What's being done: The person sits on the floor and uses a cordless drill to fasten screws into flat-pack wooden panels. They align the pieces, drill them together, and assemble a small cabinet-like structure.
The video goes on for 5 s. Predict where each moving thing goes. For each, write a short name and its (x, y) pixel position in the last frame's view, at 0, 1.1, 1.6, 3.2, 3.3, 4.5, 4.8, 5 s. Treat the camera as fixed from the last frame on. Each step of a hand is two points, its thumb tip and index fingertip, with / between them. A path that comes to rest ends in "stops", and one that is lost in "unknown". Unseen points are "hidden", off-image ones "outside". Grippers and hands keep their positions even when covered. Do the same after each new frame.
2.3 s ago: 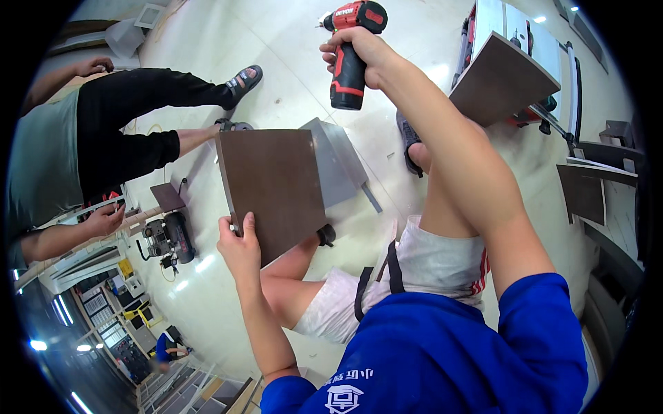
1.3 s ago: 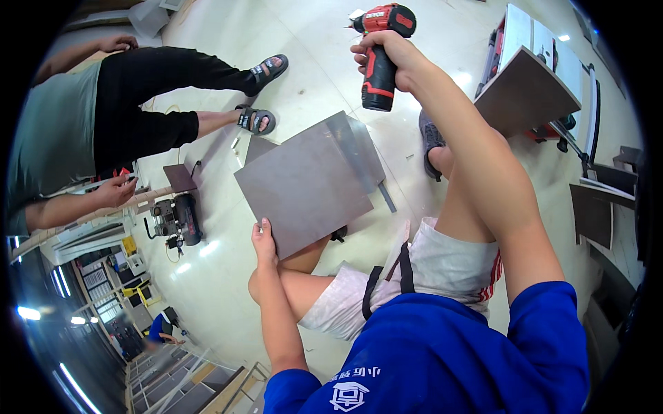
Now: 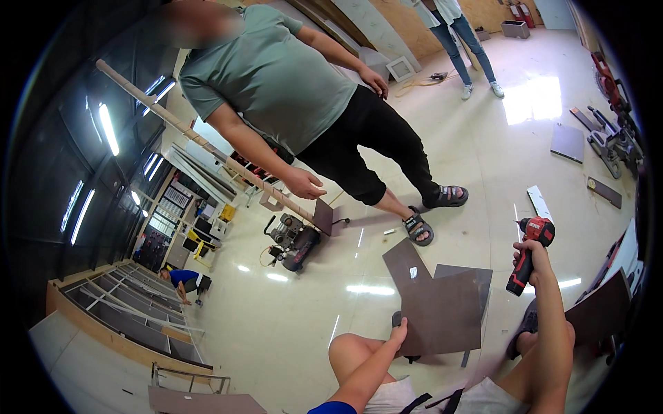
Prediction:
square dark brown wooden panel: (442, 314) (425, 318) (435, 318) (414, 308) (411, 310) (401, 314) stops
left hand: (405, 317)/(407, 327) (393, 319)/(396, 329) (397, 318)/(398, 328) (408, 314)/(416, 325) (406, 316)/(414, 327) (414, 325)/(420, 332) stops

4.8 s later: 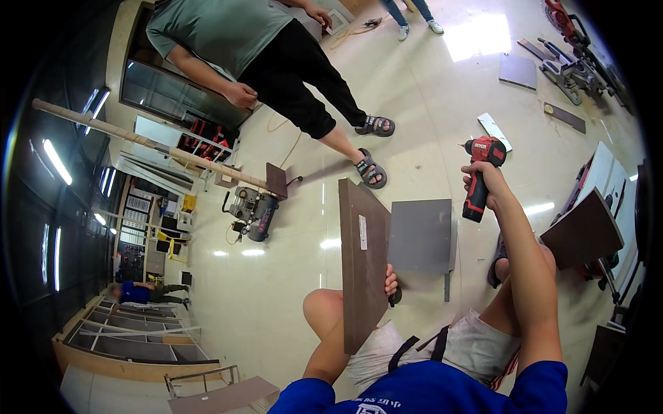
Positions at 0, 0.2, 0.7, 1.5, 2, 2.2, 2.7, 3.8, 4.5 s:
red and black cordless drill: (483, 169) (486, 168) (484, 169) (483, 166) (494, 162) (497, 163) (494, 163) (491, 174) (472, 216)
square dark brown wooden panel: (365, 261) (369, 261) (366, 256) (390, 242) (414, 238) (419, 241) (420, 234) stops
left hand: (377, 266)/(386, 276) (381, 265)/(390, 275) (383, 267)/(387, 276) (351, 251)/(368, 251) (365, 236)/(372, 249) (372, 232)/(376, 246) (376, 230)/(377, 242) (408, 255)/(398, 225) (410, 267)/(400, 231)
right hand: (470, 167)/(471, 166) (474, 167)/(473, 165) (473, 168)/(474, 166) (470, 163)/(470, 161) (480, 160)/(475, 161) (484, 160)/(477, 161) (481, 159)/(476, 160) (480, 186)/(481, 178) (482, 223)/(471, 210)

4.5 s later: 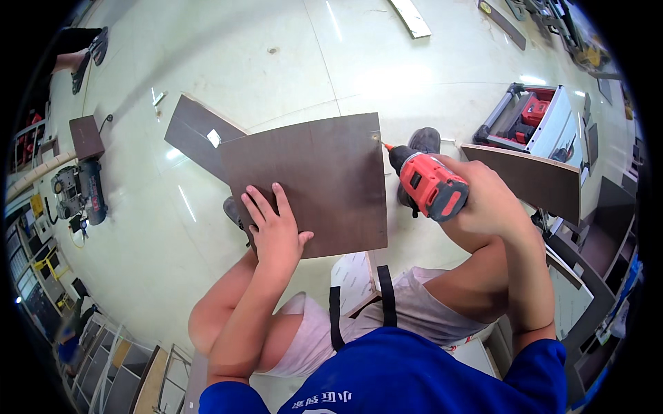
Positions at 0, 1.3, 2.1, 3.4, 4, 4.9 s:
red and black cordless drill: (431, 184) (424, 152) (446, 122) (465, 155) (448, 142) (452, 137)
left hand: (306, 235)/(273, 185) (309, 232)/(277, 182) (420, 361)/(437, 332) outside/(477, 407) outside (405, 372)/(417, 339)
right hand: (452, 204)/(427, 171) (430, 185)/(432, 166) (447, 154)/(444, 125) (458, 167)/(450, 146) (439, 163)/(435, 147) (447, 162)/(447, 134)

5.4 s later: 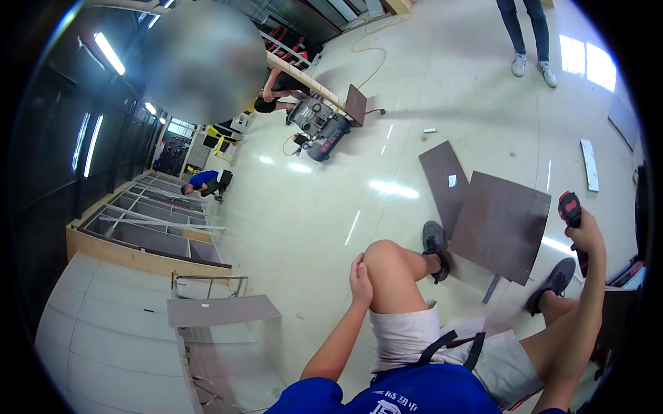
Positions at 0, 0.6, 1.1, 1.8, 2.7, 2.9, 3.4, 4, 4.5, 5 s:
red and black cordless drill: (573, 220) (568, 217) (568, 218) (568, 222) (564, 222) (566, 221) (563, 226) (569, 214) (571, 212) (541, 224)
left hand: (361, 263)/(362, 254) (361, 294)/(374, 294) (376, 257)/(369, 243) (372, 256)/(366, 246) (372, 257)/(368, 247) (372, 256)/(369, 246) (369, 257)/(367, 248) (358, 254)/(358, 243) (360, 252)/(359, 241) (454, 281)/(453, 253)
right hand: (572, 230)/(573, 218) (566, 229)/(568, 215) (567, 229)/(568, 218) (567, 233)/(567, 221) (564, 236)/(565, 222) (565, 234)/(568, 222) (561, 238)/(564, 227) (568, 232)/(569, 221) (569, 231)/(570, 217) (532, 233)/(540, 214)

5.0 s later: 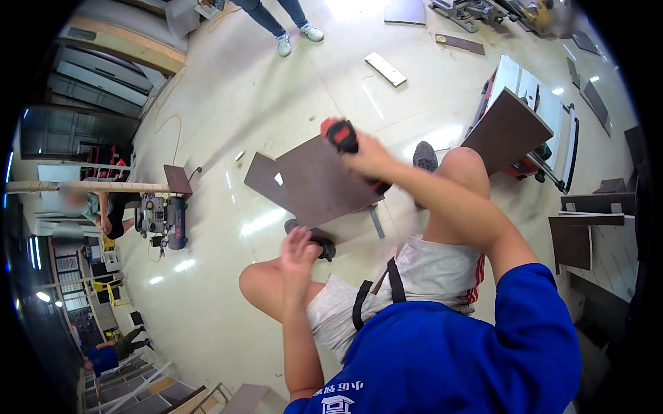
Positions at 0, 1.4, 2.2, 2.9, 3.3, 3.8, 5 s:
red and black cordless drill: (348, 145) (339, 254) (331, 232) (333, 208) (331, 213) (325, 226) (347, 205)
left hand: (313, 247)/(297, 228) (355, 268)/(356, 254) (336, 242)/(333, 235) (335, 227)/(341, 213) (336, 232)/(342, 215) (333, 244)/(337, 225) (343, 222)/(345, 206)
right hand: (344, 158)/(344, 138) (369, 170)/(381, 167) (359, 134)/(363, 128) (365, 209)/(371, 210) (379, 207)/(380, 210) (380, 203)/(380, 207) (341, 212)/(345, 211)

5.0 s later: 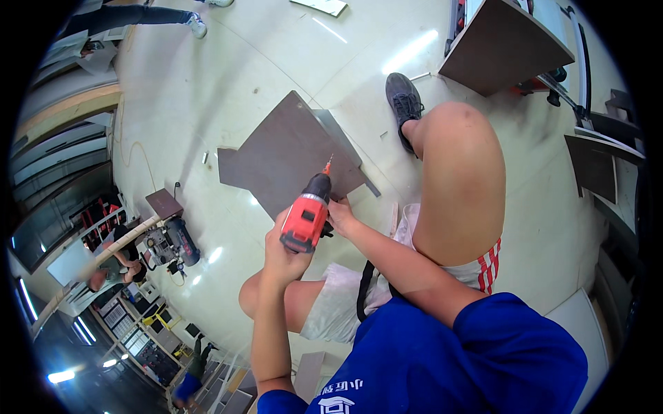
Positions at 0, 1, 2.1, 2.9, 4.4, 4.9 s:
red and black cordless drill: (307, 217) (316, 204) (313, 204) (321, 202) (331, 181) (339, 172)
square dark brown wooden panel: (295, 160) (294, 160) (295, 159) (296, 158) (272, 192) (272, 192)
left hand: (309, 238)/(305, 220) (326, 221)/(323, 210) (328, 219)/(327, 208) (323, 220)/(322, 199) (337, 204)/(332, 191) (339, 199)/(337, 186)
right hand: (318, 195)/(324, 187) (318, 193)/(314, 195) (316, 195)/(313, 193) (312, 195)/(313, 188) (336, 203)/(330, 190) (341, 195)/(331, 178)

